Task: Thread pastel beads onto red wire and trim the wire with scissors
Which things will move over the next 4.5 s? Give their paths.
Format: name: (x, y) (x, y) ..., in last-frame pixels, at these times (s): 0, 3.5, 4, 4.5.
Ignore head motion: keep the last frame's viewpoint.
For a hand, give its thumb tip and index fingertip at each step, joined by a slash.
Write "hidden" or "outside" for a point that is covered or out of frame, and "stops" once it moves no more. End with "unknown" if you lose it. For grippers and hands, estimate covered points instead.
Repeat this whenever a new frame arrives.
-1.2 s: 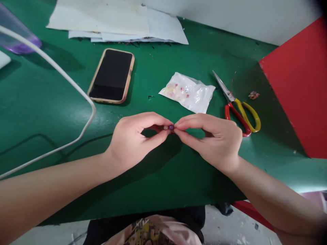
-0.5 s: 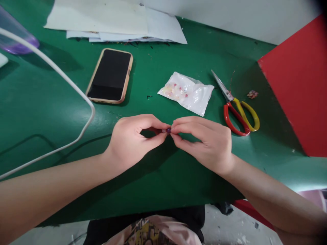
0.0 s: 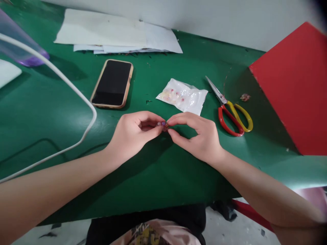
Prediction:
red wire with pastel beads: (163, 125) (168, 119) stops
white cable: (95, 114) hidden hidden (66, 120)
right hand: (172, 131)/(169, 126) (177, 123)/(174, 121) stops

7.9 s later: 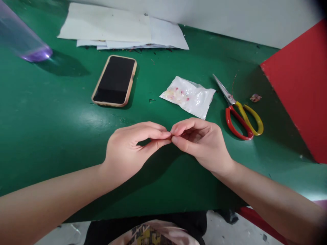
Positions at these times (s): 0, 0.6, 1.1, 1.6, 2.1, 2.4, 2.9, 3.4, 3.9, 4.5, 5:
red wire with pastel beads: (171, 136) (170, 132) (165, 131) (165, 130) (166, 130) (167, 132) (170, 135) (171, 138) stops
left hand: (165, 137)/(168, 140) (167, 135)/(169, 134) (163, 135)/(167, 128) (164, 132)/(168, 128) (166, 135)/(169, 127) (165, 135)/(170, 126) (165, 134)/(166, 129) (164, 141)/(167, 141) (166, 144)/(169, 143) (171, 146)/(173, 138) (169, 143)/(175, 142)
right hand: (171, 143)/(177, 135) (172, 136)/(175, 130) (172, 139)/(170, 132) (173, 135)/(172, 131) (172, 137)/(171, 130) (173, 137)/(171, 130) (175, 136)/(171, 128) (173, 147)/(175, 136) (175, 145)/(177, 139) (178, 142)/(184, 138) (177, 140)/(178, 133)

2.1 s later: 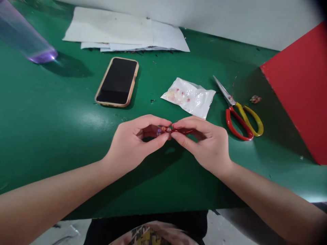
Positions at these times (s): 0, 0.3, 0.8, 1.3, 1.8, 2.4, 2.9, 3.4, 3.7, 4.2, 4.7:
red wire with pastel beads: (167, 130) (168, 131) (171, 134) (172, 137) (174, 139) (174, 137) (175, 138) (173, 138) (172, 137) (171, 138) (171, 128)
left hand: (167, 134)/(170, 127) (167, 134)/(171, 126) (166, 133)/(167, 128) (165, 140)/(169, 140) (167, 143)/(171, 142) (171, 145)/(174, 137) (170, 142)/(176, 141) (169, 142)/(175, 144) (169, 140)/(173, 146) (169, 140)/(173, 147) (170, 134)/(170, 131)
right hand: (173, 137)/(172, 129) (173, 137)/(172, 129) (175, 136)/(172, 127) (174, 146)/(176, 135) (176, 144)/(178, 138) (179, 141)/(185, 137) (178, 140)/(179, 133) (175, 141)/(174, 132) (173, 142)/(174, 132) (174, 142)/(173, 138) (174, 130)/(175, 121)

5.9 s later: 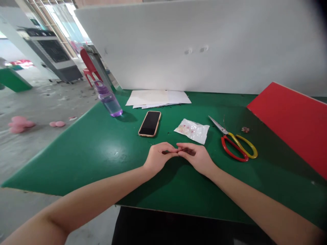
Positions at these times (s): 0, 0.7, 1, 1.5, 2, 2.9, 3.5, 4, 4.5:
red wire with pastel beads: (179, 151) (184, 141) (181, 143) (177, 143) (178, 145) (179, 148) (178, 145) stops
left hand: (178, 152)/(177, 153) (169, 138)/(169, 132) (180, 144)/(179, 140) (176, 144)/(175, 140) (178, 148)/(178, 143) (179, 153)/(178, 146) (179, 153)/(178, 147) (178, 150)/(177, 147) (179, 150)/(177, 148)
right hand: (178, 153)/(176, 145) (186, 137)/(187, 133) (184, 134)/(183, 135) (180, 144)/(179, 138) (180, 147)/(179, 145) (181, 148)/(182, 146) (181, 149)/(179, 147) (180, 148)/(179, 146) (181, 148)/(181, 152)

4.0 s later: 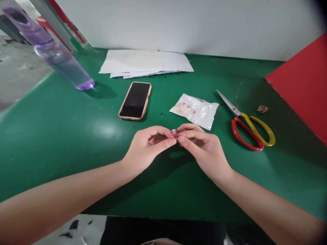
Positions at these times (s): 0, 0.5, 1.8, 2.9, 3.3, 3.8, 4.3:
right hand: (179, 140)/(177, 138) (180, 139)/(180, 146) (180, 139)/(184, 149) (177, 141)/(179, 140) (180, 140)/(180, 139) (178, 142)/(176, 129) (178, 144)/(176, 131)

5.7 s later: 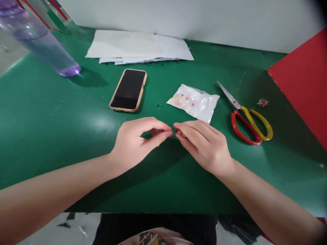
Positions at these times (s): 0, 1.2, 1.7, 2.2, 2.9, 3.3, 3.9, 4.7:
red wire with pastel beads: (177, 133) (170, 142) (177, 140) (176, 144) (173, 150) (174, 150) (175, 152) (174, 141)
left hand: (170, 133)/(170, 134) (165, 142)/(152, 152) (165, 141)/(154, 151) (171, 149)/(163, 158) (168, 153)/(150, 171) (168, 155)/(150, 171) (165, 153)/(149, 169) (174, 149)/(173, 147)
right hand: (180, 137)/(173, 130) (174, 143)/(173, 144) (177, 142)/(172, 134) (178, 143)/(172, 134) (173, 150)/(168, 145) (173, 150)/(167, 143) (173, 153)/(170, 150) (178, 146)/(176, 145)

